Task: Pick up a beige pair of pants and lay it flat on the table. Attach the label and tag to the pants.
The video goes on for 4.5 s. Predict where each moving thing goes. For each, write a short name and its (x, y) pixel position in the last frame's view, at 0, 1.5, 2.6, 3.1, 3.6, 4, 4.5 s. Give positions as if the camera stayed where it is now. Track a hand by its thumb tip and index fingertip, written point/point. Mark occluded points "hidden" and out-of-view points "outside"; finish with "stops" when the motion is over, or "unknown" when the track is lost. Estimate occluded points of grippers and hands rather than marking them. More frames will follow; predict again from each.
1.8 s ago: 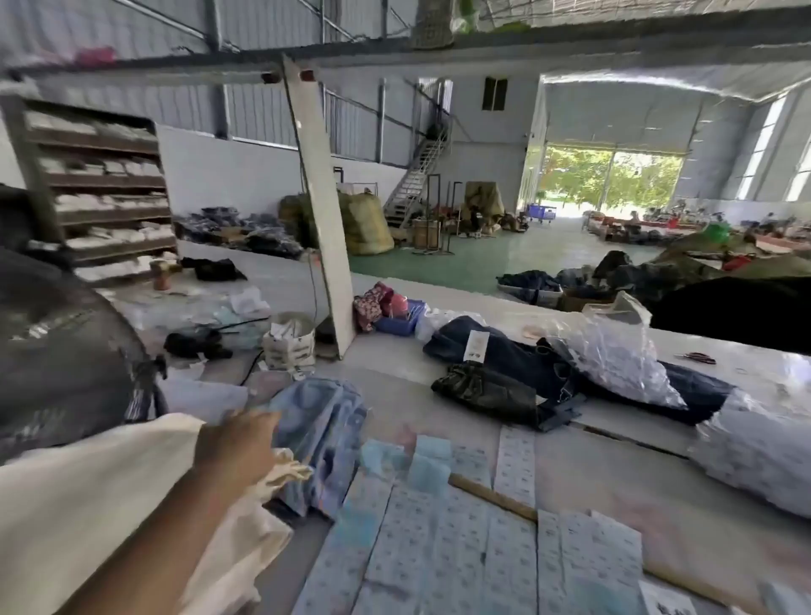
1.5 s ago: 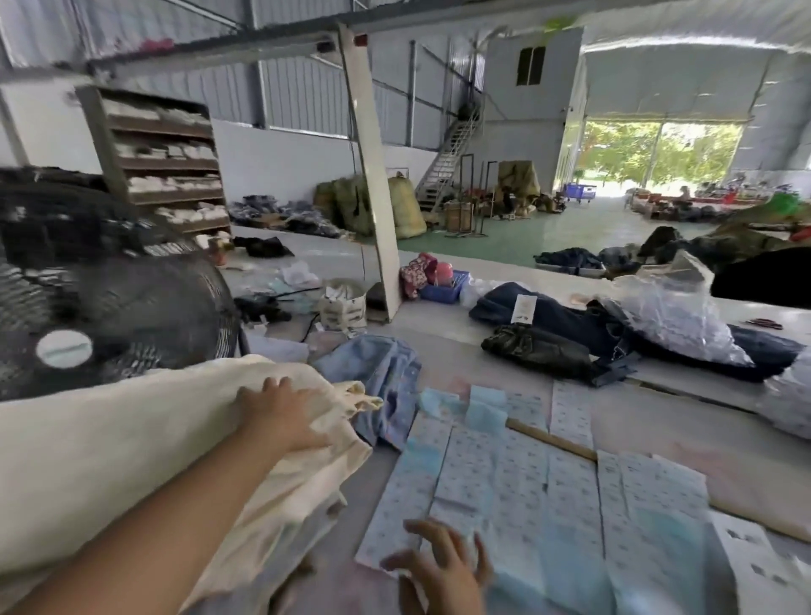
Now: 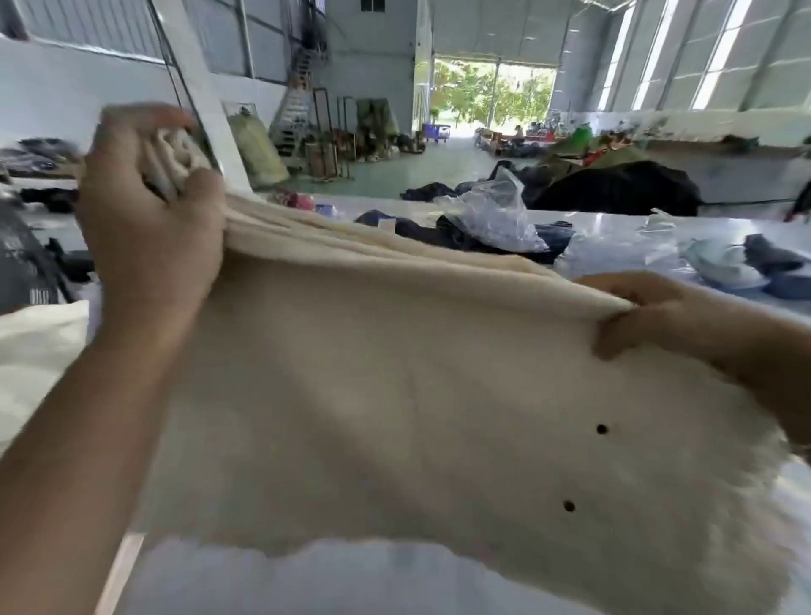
beige pants: (424, 399) (422, 535) (418, 544) (413, 553) stops
left hand: (205, 172)/(203, 132) (443, 478)/(466, 485) (471, 454)/(482, 456) (454, 503)/(471, 503) (454, 513)/(462, 503) (452, 511)/(464, 498) (444, 503)/(467, 508)
right hand: (610, 356)/(551, 324) (484, 499)/(465, 503) (469, 483)/(468, 475) (502, 481)/(489, 485) (475, 458)/(474, 466) (468, 461)/(469, 467) (469, 463)/(467, 473)

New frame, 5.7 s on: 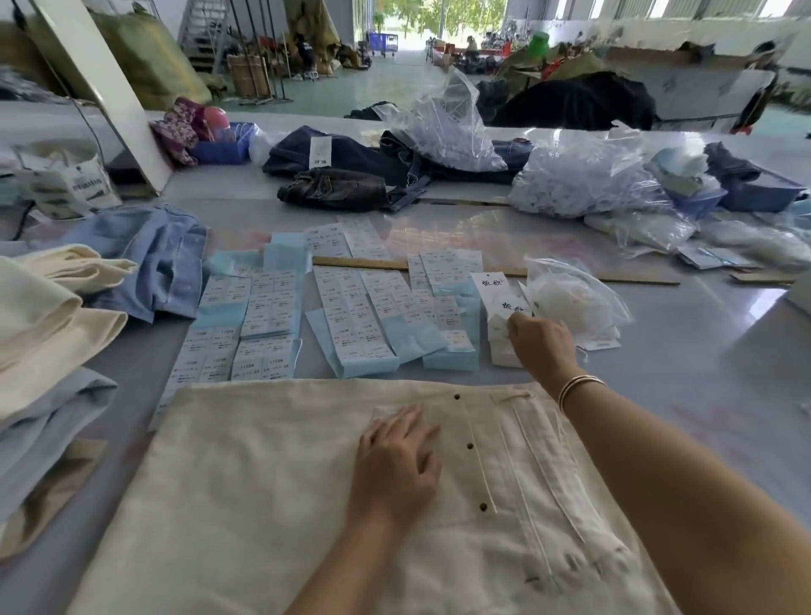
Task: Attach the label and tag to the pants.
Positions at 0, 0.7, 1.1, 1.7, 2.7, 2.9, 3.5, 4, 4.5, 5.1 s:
white hang tag: (509, 320) (348, 427) (344, 434) stops
left hand: (435, 446)/(440, 417) (336, 419)/(332, 424) (355, 425)/(359, 419) (354, 423)/(354, 425) (354, 425)/(357, 424) stops
right hand: (519, 317)/(519, 326) (387, 375)/(371, 360) (383, 370)/(377, 360) (369, 375)/(368, 378) (365, 369)/(375, 376) (367, 371)/(373, 374) (368, 372)/(370, 377) (368, 381)/(367, 381) (370, 385)/(373, 385) (375, 379)/(377, 384)

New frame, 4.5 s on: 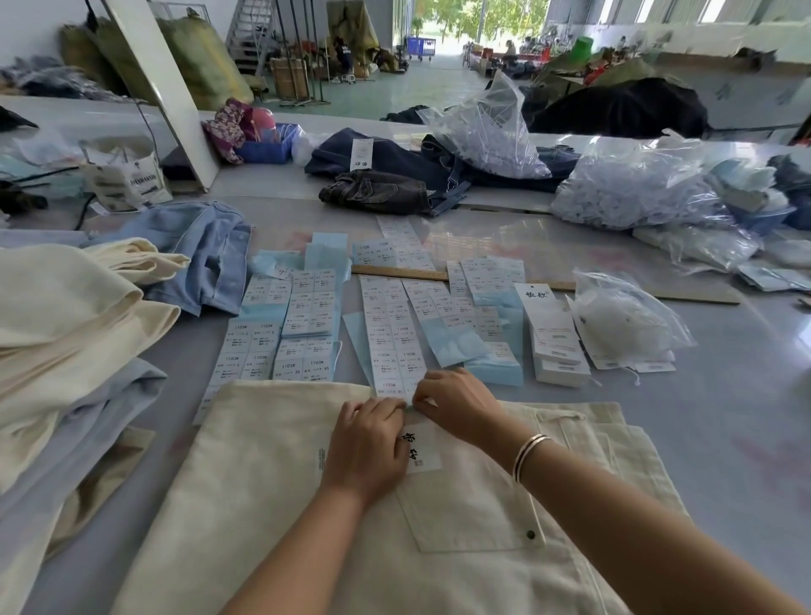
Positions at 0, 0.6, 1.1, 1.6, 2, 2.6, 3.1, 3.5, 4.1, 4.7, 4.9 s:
white hang tag: (390, 449) (391, 450) (390, 451) (390, 452) (391, 452) (451, 428) (484, 420) (487, 402) (499, 424) (500, 424) (541, 416)
small white sticker label: hidden (410, 394) (410, 394) (412, 396) (456, 352) (541, 376) (492, 430) (492, 412) (501, 430) (503, 431) (539, 422)
left hand: (396, 438)/(400, 429) (396, 440)/(400, 434) (398, 439)/(402, 436) (395, 442)/(402, 435) (398, 443)/(406, 436) (438, 401)/(445, 397) (471, 398)/(490, 397) (486, 396)/(490, 387) (492, 410)/(496, 405) (491, 404)/(499, 403) (544, 384)/(543, 388)
right hand: (411, 393)/(413, 394) (415, 388)/(417, 392) (408, 398)/(407, 398) (419, 387)/(420, 393) (475, 337)/(469, 342) (566, 366)/(552, 366) (498, 451)/(490, 443) (579, 392)/(582, 408) (633, 322)/(636, 327) (647, 279)/(646, 285) (624, 304)/(625, 307)

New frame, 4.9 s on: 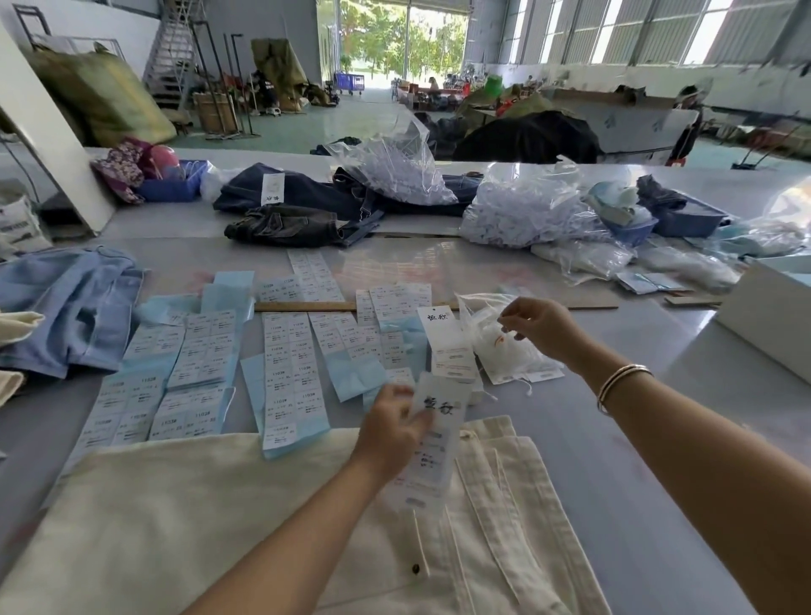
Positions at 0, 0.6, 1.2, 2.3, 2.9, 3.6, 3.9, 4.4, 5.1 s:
white hang tag: (428, 441) (484, 413) (442, 410) (508, 391) (526, 388) (326, 491) (353, 514) (397, 553) (377, 556)
small white sticker label: (427, 448) (432, 432) (437, 418) (502, 401) (523, 396) (329, 505) (354, 522) (396, 562) (374, 563)
clear bag of white tag strings: (504, 337) (503, 345) (499, 341) (505, 341) (501, 335) (509, 362) stops
white tag string: hidden hidden hidden (496, 308) (527, 265) (363, 479) hidden hidden hidden
left hand: (428, 408)/(431, 412) (485, 394)/(475, 395) (443, 389)/(443, 399) (511, 372)/(503, 372) (532, 361)/(518, 348) (321, 451)/(349, 432) (349, 477)/(367, 474) (398, 509)/(410, 517) (386, 478)/(394, 498)
right hand: (501, 322)/(501, 324) (510, 338)/(502, 337) (518, 342)/(517, 334) (498, 285)/(491, 291) (523, 253)/(515, 262) (356, 467)/(362, 474) (402, 482)/(380, 514) (417, 446)/(407, 442) (387, 504)/(378, 466)

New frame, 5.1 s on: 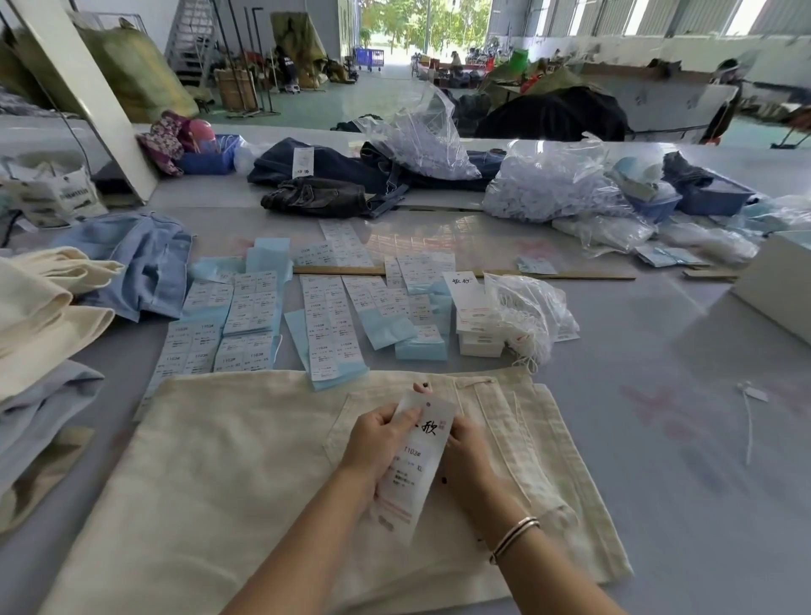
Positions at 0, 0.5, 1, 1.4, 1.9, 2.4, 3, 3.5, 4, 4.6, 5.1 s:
white hang tag: (412, 464) (397, 461) (399, 469) (397, 468) (386, 463) (387, 451) (403, 468) (426, 463) (420, 473) (457, 444) (452, 448)
white tag string: hidden hidden hidden hidden hidden hidden (414, 413) (421, 409) (421, 416) (499, 375) (478, 386)
left hand: (420, 404)/(426, 420) (411, 406)/(397, 374) (412, 417)/(409, 413) (410, 415)/(413, 412) (405, 405)/(419, 422) (399, 417)/(418, 412) (422, 414)/(427, 405) (424, 406)/(423, 402) (411, 396)/(408, 402) (498, 364)/(498, 364) (477, 383)/(468, 377)
right hand: (420, 426)/(412, 395) (406, 417)/(399, 417) (390, 437)/(392, 403) (408, 421)/(404, 387) (417, 416)/(417, 380) (419, 415)/(419, 421) (423, 420)/(417, 416) (428, 419)/(416, 411) (426, 419)/(427, 385) (494, 362)/(486, 358) (484, 394)/(480, 405)

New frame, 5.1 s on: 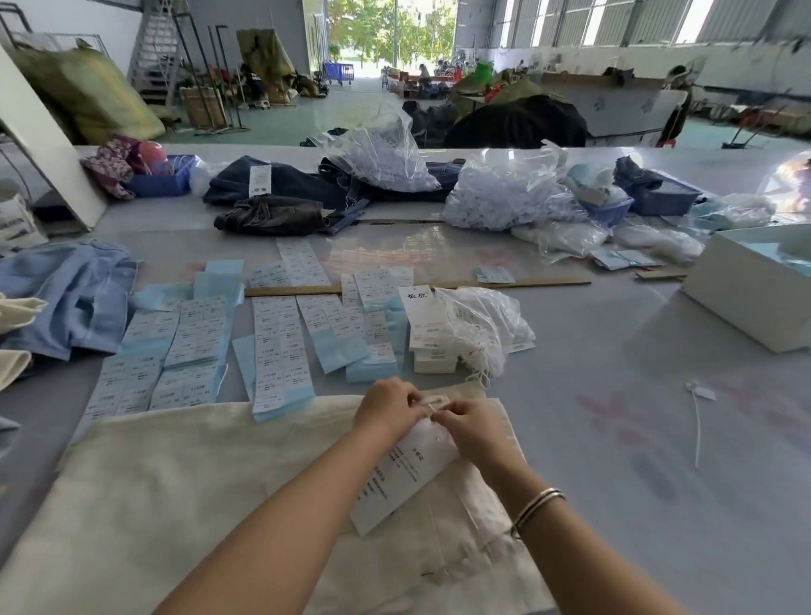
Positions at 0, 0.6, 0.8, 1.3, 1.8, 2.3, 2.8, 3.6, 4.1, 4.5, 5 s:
white hang tag: (403, 473) (388, 474) (384, 476) (397, 436) (416, 446) (419, 442) (411, 448) (415, 448) (417, 449) (419, 450) (431, 444)
white tag string: (428, 406) (416, 387) (419, 390) (435, 385) (427, 375) (433, 367) (425, 369) stops
left hand: (428, 403)/(420, 396) (402, 382)/(415, 381) (408, 389)/(414, 387) (406, 365)/(419, 379) (419, 370)/(422, 355) (423, 367)/(423, 363) (420, 372)/(424, 368) (425, 368)/(420, 363) stops
right hand: (433, 415)/(430, 425) (415, 391)/(408, 398) (414, 395)/(404, 400) (446, 396)/(432, 388) (439, 389)/(435, 371) (439, 364)/(437, 363) (433, 363)/(428, 367) (427, 365)/(421, 365) (428, 363)/(423, 364) (428, 364)/(419, 364) (429, 357)/(423, 371)

